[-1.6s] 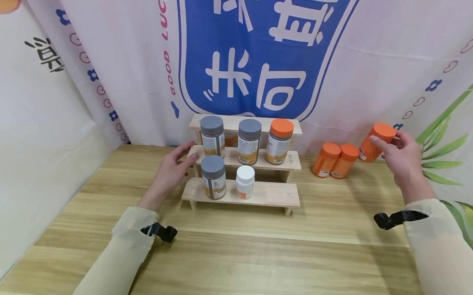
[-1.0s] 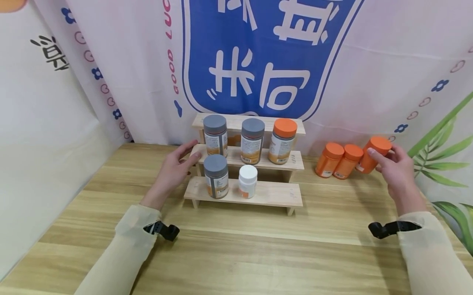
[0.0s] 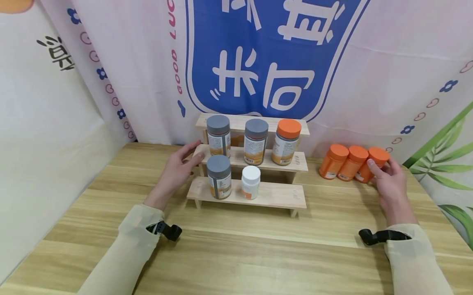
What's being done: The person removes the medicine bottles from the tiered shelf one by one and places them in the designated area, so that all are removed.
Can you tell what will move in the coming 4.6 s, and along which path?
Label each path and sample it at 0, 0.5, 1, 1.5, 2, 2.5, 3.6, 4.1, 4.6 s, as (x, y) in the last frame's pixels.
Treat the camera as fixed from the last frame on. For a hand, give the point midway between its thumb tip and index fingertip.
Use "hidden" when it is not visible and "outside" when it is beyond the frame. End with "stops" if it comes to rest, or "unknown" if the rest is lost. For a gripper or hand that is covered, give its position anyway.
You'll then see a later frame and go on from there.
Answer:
white-labelled jar with orange lid: (286, 142) (286, 142) (286, 142) (286, 142) (286, 142) (286, 142) (284, 144) (291, 145) (303, 147)
right hand: (366, 154) (370, 152) (374, 131) (341, 128) (310, 131) (288, 135) (277, 132) (284, 133) (296, 135)

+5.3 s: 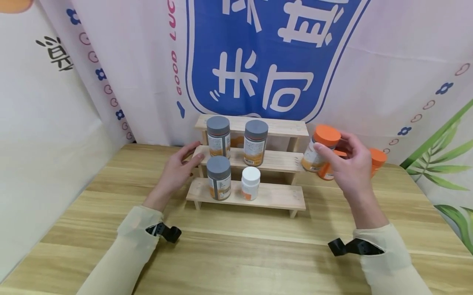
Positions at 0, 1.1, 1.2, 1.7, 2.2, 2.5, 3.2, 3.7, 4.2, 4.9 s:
white-labelled jar with orange lid: (320, 148) (335, 163) (335, 165) (337, 171) (338, 175) (340, 175) (344, 175) stops
right hand: (316, 137) (328, 154) (328, 157) (330, 162) (331, 165) (333, 166) (338, 155) (323, 148) (283, 140) (251, 130)

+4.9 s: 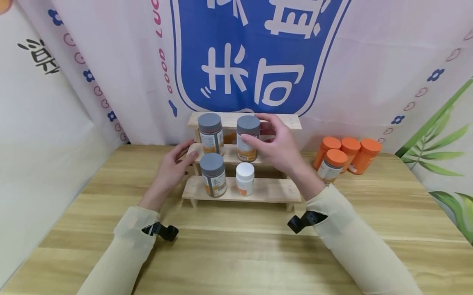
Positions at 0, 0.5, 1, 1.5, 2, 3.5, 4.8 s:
labelled jar with grey lid: (248, 138) (247, 139) (252, 140) (266, 136) (287, 138) (355, 146) (363, 166)
right hand: (242, 126) (239, 127) (243, 127) (259, 125) (281, 124) (350, 135) (358, 154)

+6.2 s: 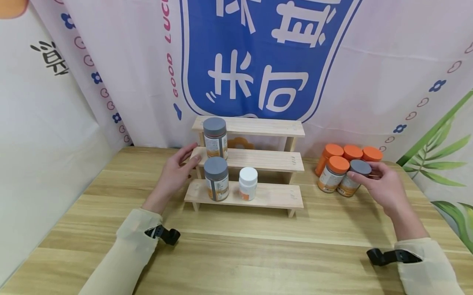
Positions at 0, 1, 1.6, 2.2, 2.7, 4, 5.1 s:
labelled jar with grey lid: (216, 138) (216, 138) (216, 138) (216, 138) (216, 138) (216, 138) (234, 141)
right hand: (349, 167) (332, 150) (287, 138) (246, 136) (224, 130) (207, 131) (225, 130)

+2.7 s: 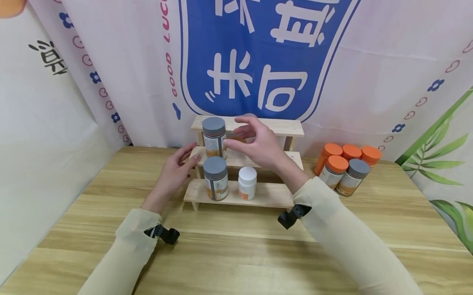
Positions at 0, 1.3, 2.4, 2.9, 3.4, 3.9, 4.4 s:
labelled jar with grey lid: (214, 138) (215, 138) (234, 140) (247, 138) (263, 139) (280, 142) (290, 145)
right hand: (224, 130) (207, 131) (224, 130) (239, 129) (256, 126) (272, 129) (282, 133)

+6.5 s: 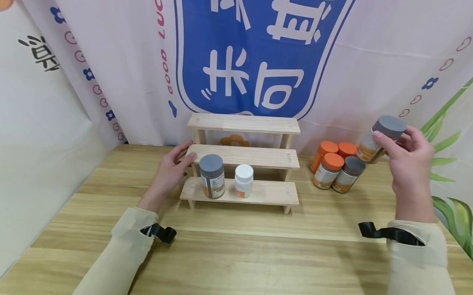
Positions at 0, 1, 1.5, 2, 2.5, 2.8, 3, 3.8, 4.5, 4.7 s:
labelled jar with grey lid: (380, 139) (376, 164) (375, 172) (368, 176) (367, 176) (366, 177) (366, 177) (362, 178) stops

